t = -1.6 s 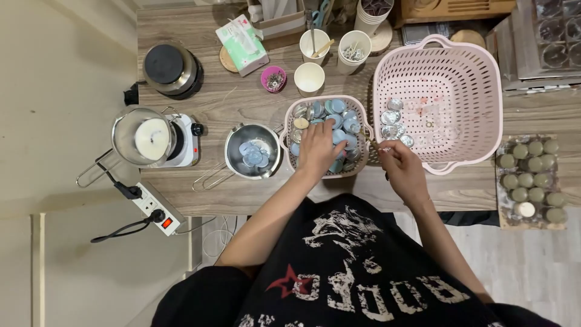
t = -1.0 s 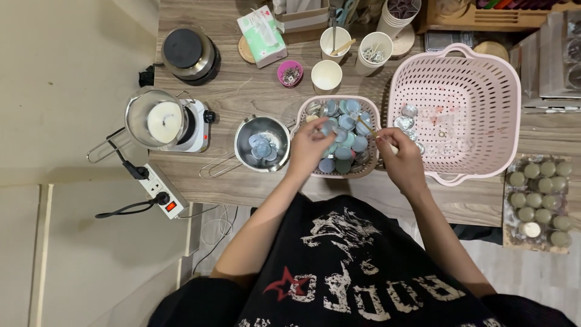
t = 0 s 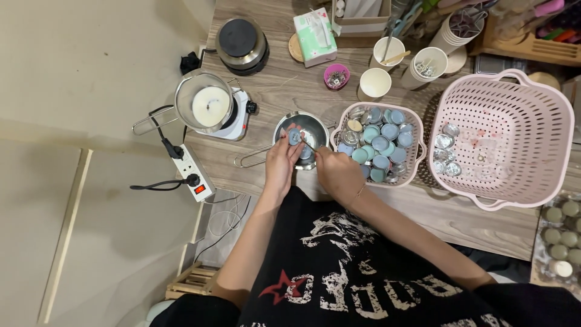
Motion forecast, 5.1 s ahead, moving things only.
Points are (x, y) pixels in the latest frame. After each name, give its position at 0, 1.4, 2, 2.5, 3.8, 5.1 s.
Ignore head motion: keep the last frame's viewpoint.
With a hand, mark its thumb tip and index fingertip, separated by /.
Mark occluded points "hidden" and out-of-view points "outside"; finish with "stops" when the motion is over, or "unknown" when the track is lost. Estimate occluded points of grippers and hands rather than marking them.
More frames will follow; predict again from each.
small knife with pale handle: (310, 148) (312, 154) (323, 153) (325, 158) (324, 150) (407, 149)
left hand: (286, 136)/(294, 126) (290, 141)/(295, 135) (290, 140)/(293, 130) (278, 132)/(298, 130) (299, 135)/(301, 125) (367, 143)/(369, 127)
right hand: (316, 155)/(319, 155) (319, 158)/(315, 161) (329, 156)/(324, 161) (332, 165)/(329, 159) (329, 155)/(323, 152) (413, 159)/(408, 151)

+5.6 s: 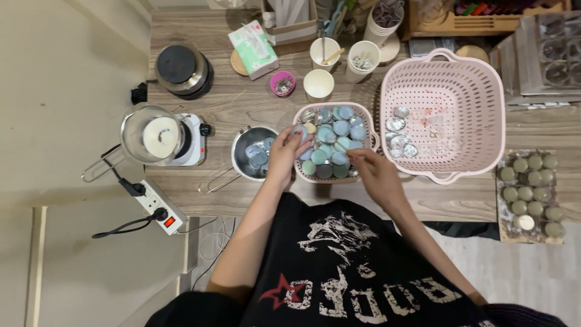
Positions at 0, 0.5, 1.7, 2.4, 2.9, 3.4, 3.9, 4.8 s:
small knife with pale handle: (345, 151) (283, 150) (292, 161) (291, 161) (291, 161) (275, 151) (270, 153) (266, 156)
blue tealight in metal cup: (299, 134) (268, 141) (264, 103) (257, 93) (248, 96) (250, 145) (256, 147) (252, 150)
left hand: (300, 132)/(303, 127) (254, 144)/(267, 137) (243, 147)/(243, 141) (259, 95)/(253, 85) (256, 103)/(250, 94) (239, 143)/(253, 135) (249, 145)/(263, 138) (246, 149)/(256, 139)
right hand: (357, 159)/(351, 154) (287, 156)/(286, 153) (295, 160)/(297, 165) (294, 164)/(293, 162) (295, 165)/(292, 162) (284, 156)/(285, 156) (281, 160)/(282, 162) (274, 162)/(278, 170)

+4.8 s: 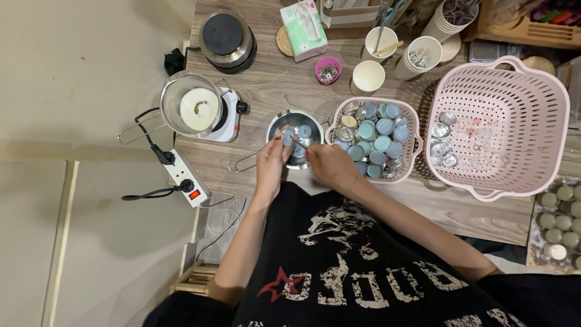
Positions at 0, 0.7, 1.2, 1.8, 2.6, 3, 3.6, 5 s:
small knife with pale handle: (301, 145) (314, 145) (316, 148) (314, 162) (309, 170) stops
blue tealight in metal cup: (288, 138) (295, 139) (296, 142) (277, 142) (299, 149) (303, 142) (300, 141) (446, 154)
left hand: (281, 136)/(290, 127) (285, 133)/(298, 133) (291, 129)/(299, 140) (261, 127)/(289, 141) (288, 131)/(299, 159) (297, 144)/(298, 135) (291, 139)/(295, 131) (299, 155)/(291, 154)
right hand: (308, 153)/(310, 161) (322, 150)/(316, 159) (325, 151)/(319, 161) (314, 165)/(316, 156) (300, 141)/(302, 139) (306, 136)/(308, 133) (306, 135)/(306, 131) (454, 148)/(460, 139)

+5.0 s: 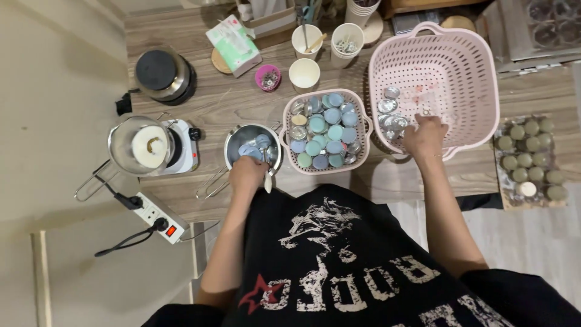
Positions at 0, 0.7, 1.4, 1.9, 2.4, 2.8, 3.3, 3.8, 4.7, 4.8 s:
small knife with pale handle: (268, 176) (265, 163) (268, 162) (280, 157) (318, 154) (381, 157) (347, 150) (249, 162) (259, 164) (260, 164)
blue tealight in metal cup: hidden hidden hidden hidden hidden hidden (287, 133) (244, 154) (254, 154) (254, 156)
left hand: (267, 166)/(260, 166) (252, 156)/(248, 156) (248, 154)/(248, 152) (243, 149)/(242, 152) (258, 155)/(260, 155) (341, 127)/(330, 108) (294, 135)/(292, 124) (231, 155)/(242, 144) (245, 153)/(255, 144) (245, 153)/(255, 145)
right hand: (413, 124)/(417, 114) (277, 165)/(275, 162) (280, 165)/(279, 160) (288, 159)/(289, 156) (317, 155)/(316, 156) (390, 164)/(389, 155) (360, 160)/(358, 151) (266, 165)/(268, 163) (272, 165)/(275, 168) (273, 165)/(277, 169)

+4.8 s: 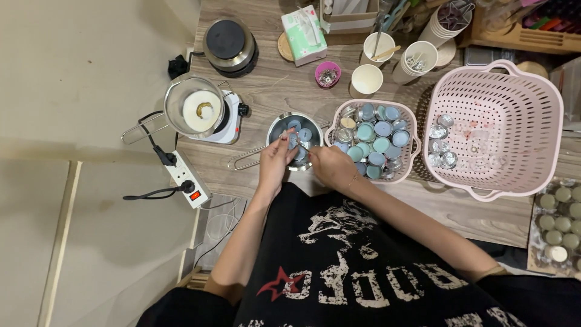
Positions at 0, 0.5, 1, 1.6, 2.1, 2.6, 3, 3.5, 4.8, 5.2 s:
small knife with pale handle: (305, 148) (306, 148) (312, 150) (316, 147) (308, 151) (307, 149) (306, 146) (321, 154) (298, 166) (298, 166)
blue tealight in metal cup: (292, 141) (291, 141) (294, 144) (289, 143) (292, 144) (293, 141) (290, 140) (277, 140) (422, 136) (447, 142)
left hand: (285, 136)/(296, 131) (282, 135)/(294, 132) (287, 137)/(299, 142) (280, 127)/(295, 143) (286, 132)/(304, 143) (289, 134)/(299, 142) (283, 128)/(302, 139) (267, 128)/(291, 137) (436, 112)/(441, 113) (459, 129)/(456, 127)
right hand: (311, 154)/(312, 159) (314, 151)/(313, 158) (319, 156)/(314, 165) (325, 152)/(320, 159) (317, 157)/(314, 162) (314, 156)/(311, 164) (316, 150)/(311, 160) (324, 153)/(319, 161) (435, 142)/(430, 137) (465, 148)/(459, 144)

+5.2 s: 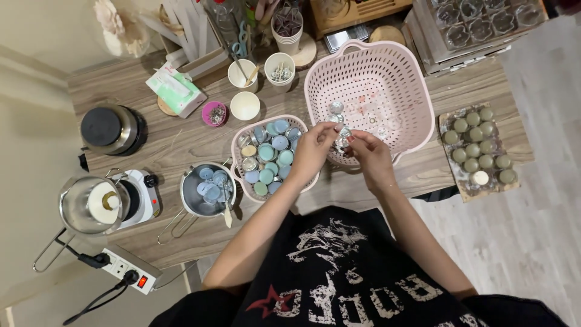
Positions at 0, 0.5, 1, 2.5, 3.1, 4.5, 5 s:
small knife with pale handle: (227, 212) (227, 212) (227, 212) (227, 212) (227, 212) (243, 193) (224, 196)
blue tealight in metal cup: (343, 134) (341, 136) (349, 129) (353, 147) stops
blue tealight in metal cup: hidden hidden hidden (299, 150) (289, 170) hidden hidden
lavender-blue tealight in metal cup: (251, 176) (251, 176) (251, 176) (251, 176) hidden (203, 205) (197, 199)
left hand: (333, 128)/(334, 125) (337, 130)/(342, 126) (344, 128)/(346, 120) (257, 187)/(239, 170) (252, 181)/(236, 158) (183, 209)/(192, 194) (189, 200)/(191, 194)
right hand: (352, 139)/(349, 135) (351, 137)/(344, 130) (354, 135)/(353, 123) (308, 159)/(306, 145) (287, 178)/(285, 168) (244, 208)/(245, 195) (224, 203)/(219, 197)

